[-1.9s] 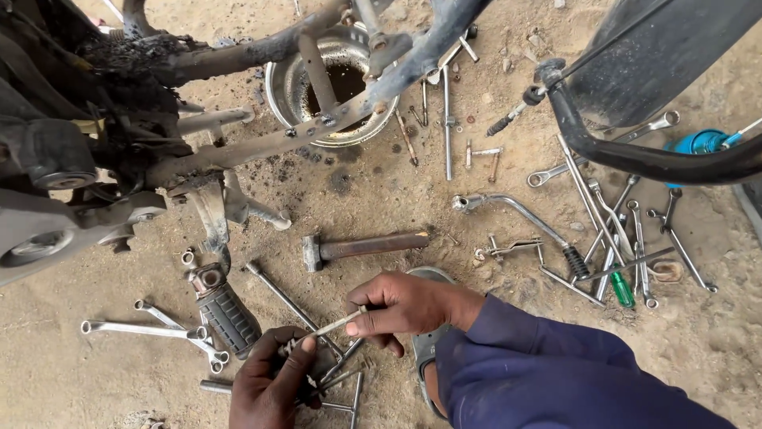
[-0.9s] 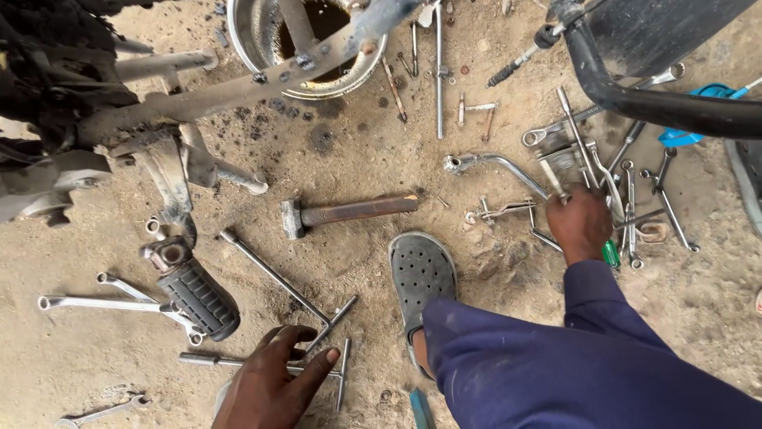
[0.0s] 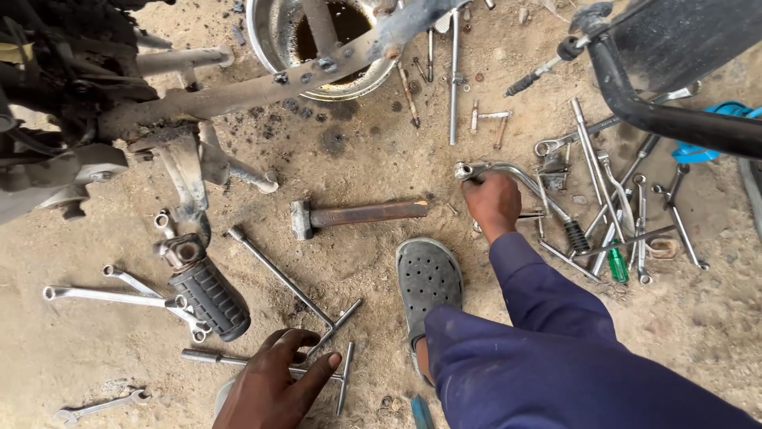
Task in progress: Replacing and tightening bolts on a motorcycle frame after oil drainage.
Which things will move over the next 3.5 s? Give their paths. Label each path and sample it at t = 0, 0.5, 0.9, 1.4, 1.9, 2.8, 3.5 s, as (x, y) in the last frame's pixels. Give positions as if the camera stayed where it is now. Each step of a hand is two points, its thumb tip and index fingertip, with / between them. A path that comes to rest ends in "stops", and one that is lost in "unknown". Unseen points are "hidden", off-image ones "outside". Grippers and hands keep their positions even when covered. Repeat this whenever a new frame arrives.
short silver bolt: (474, 118) (474, 118) (474, 118) (474, 118) (474, 118) (474, 118) (492, 96)
small metal nuts: hidden (466, 211) (476, 197) (490, 177) hidden hidden hidden
right hand: (465, 180)/(473, 181) (472, 210)/(464, 208) (433, 201)/(435, 197) (496, 173)/(490, 174) (506, 124)/(521, 134) (505, 116)/(511, 112) (479, 110)/(495, 117)

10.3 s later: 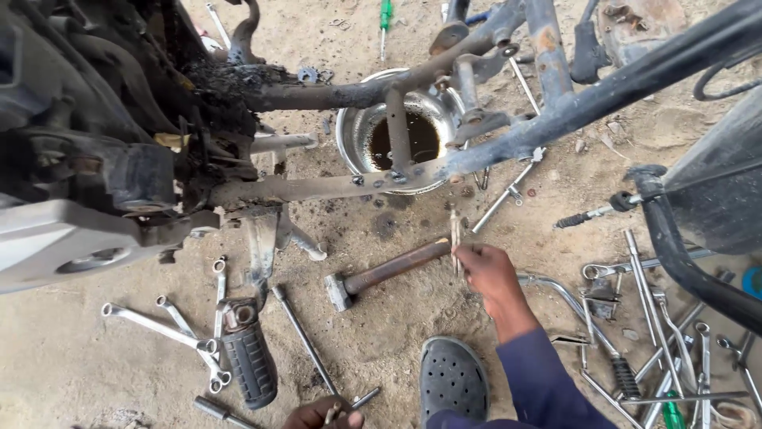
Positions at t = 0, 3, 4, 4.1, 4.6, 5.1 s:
long rusty bolt: (456, 244) outside outside outside outside outside
left hand: (357, 414)/(349, 424) outside outside outside outside outside
right hand: (456, 251)/(455, 258) outside/(503, 428) outside outside outside outside

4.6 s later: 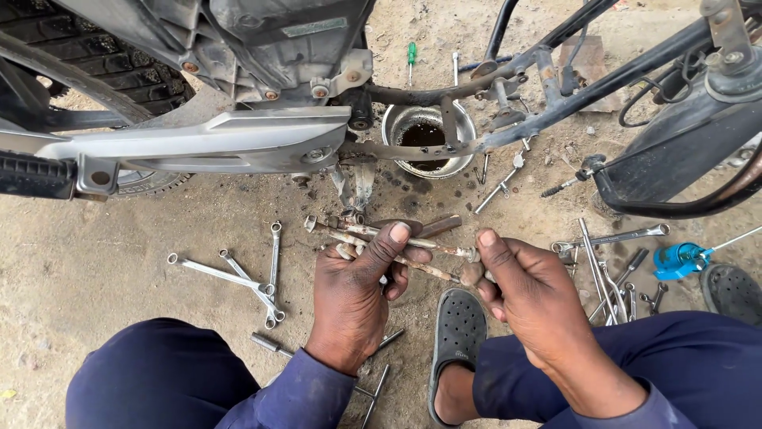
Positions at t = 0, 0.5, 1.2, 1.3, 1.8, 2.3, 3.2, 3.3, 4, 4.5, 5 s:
long rusty bolt: (383, 251) (381, 252) (375, 245) (377, 245) (376, 246) (376, 246) (373, 251) stops
long pale rust-spotted bolt: (412, 241) (401, 239) (388, 225) (390, 225) (389, 227) (385, 224) (381, 226) stops
short silver bolt: (381, 278) (376, 277) (363, 266) (364, 266) (370, 270) (369, 269) stops
small metal nuts: (505, 263) (504, 270) (498, 265) (500, 269) (508, 274) (503, 279) (493, 289) (491, 288) hidden hidden hidden
left hand: (395, 230)/(405, 233) (384, 224)/(398, 231) (355, 212)/(381, 217) (356, 213)/(382, 217) (360, 217)/(388, 218) (358, 214)/(385, 218) (348, 216)/(378, 218) (349, 215)/(378, 218) (350, 215)/(379, 219) (343, 213)/(372, 217) (349, 214)/(377, 219)
right hand: (490, 243)/(471, 266) (503, 235)/(478, 259) (480, 265)/(464, 247) (470, 271)/(460, 250) (468, 268)/(462, 253) (463, 270)/(453, 266) (452, 284)/(447, 275) (452, 284)/(447, 275) (464, 263)/(448, 296) (422, 320)/(453, 279) (432, 311)/(451, 265)

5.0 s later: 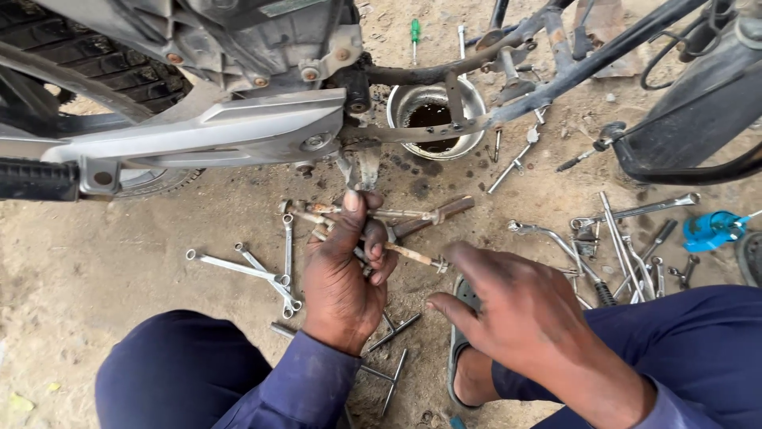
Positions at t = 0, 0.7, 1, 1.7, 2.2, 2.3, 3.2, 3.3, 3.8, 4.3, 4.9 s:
long rusty bolt: (369, 240) (369, 240) (368, 239) (389, 250) (388, 247) (389, 247) (388, 230) (385, 226) hidden hidden hidden
long pale rust-spotted bolt: (371, 212) (374, 213) (373, 212) (397, 224) (392, 224) (393, 225) (430, 250) (429, 255) (456, 268) (478, 223) hidden
short whitish bolt: hidden hidden hidden hidden hidden hidden hidden hidden hidden (403, 239) (446, 246)
short silver bolt: (361, 257) (360, 259) (360, 259) hidden hidden hidden hidden hidden hidden (400, 252) hidden
short brown rusty bolt: hidden hidden hidden hidden hidden hidden hidden hidden hidden (390, 228) (410, 239)
left hand: (343, 202)/(373, 205) (342, 200)/(373, 206) (345, 199)/(374, 206) (369, 209)/(398, 216) (365, 207)/(396, 217) (367, 208)/(397, 218) (425, 224)/(444, 241) (429, 227)/(438, 245) (403, 222)/(387, 248) (394, 227)/(422, 221) (436, 245)/(436, 255)
right hand: (435, 296)/(453, 247) (438, 273)/(449, 264) (430, 279)/(439, 270) (477, 239)/(467, 267) (437, 309)/(476, 296) (433, 308)/(469, 284) (424, 299)/(418, 311) (425, 296)/(423, 314) (455, 273)/(458, 296) (462, 254)/(461, 260) (503, 226)/(480, 213)

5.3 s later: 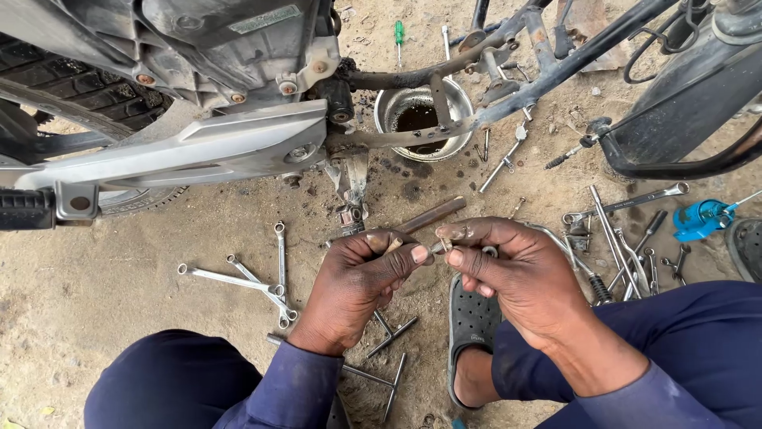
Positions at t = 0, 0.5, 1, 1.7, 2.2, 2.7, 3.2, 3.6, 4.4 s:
short whitish bolt: (433, 249) (437, 260) (437, 264) (443, 270) (440, 256) (429, 248) (435, 250) (427, 247) (465, 221)
short silver bolt: hidden hidden hidden hidden hidden (372, 281) hidden hidden (402, 274)
short brown rusty bolt: (393, 245) (392, 259) (397, 262) (401, 265) (389, 250) (378, 235) (373, 241) (380, 239) (392, 258)
left hand: (419, 253)/(417, 262) (422, 268)/(413, 275) (429, 274)/(425, 276) (431, 280)/(425, 280) (422, 257)/(429, 273) (395, 237)/(398, 247) (403, 245)/(406, 246) (403, 242)/(409, 249) (367, 217)/(424, 244)
right hand: (459, 256)/(447, 237) (459, 264)/(449, 247) (469, 238)/(462, 264) (455, 263)/(463, 287) (464, 249)/(467, 268) (455, 261)/(449, 238) (458, 261)/(464, 241) (458, 249)/(466, 266) (488, 228)/(484, 234)

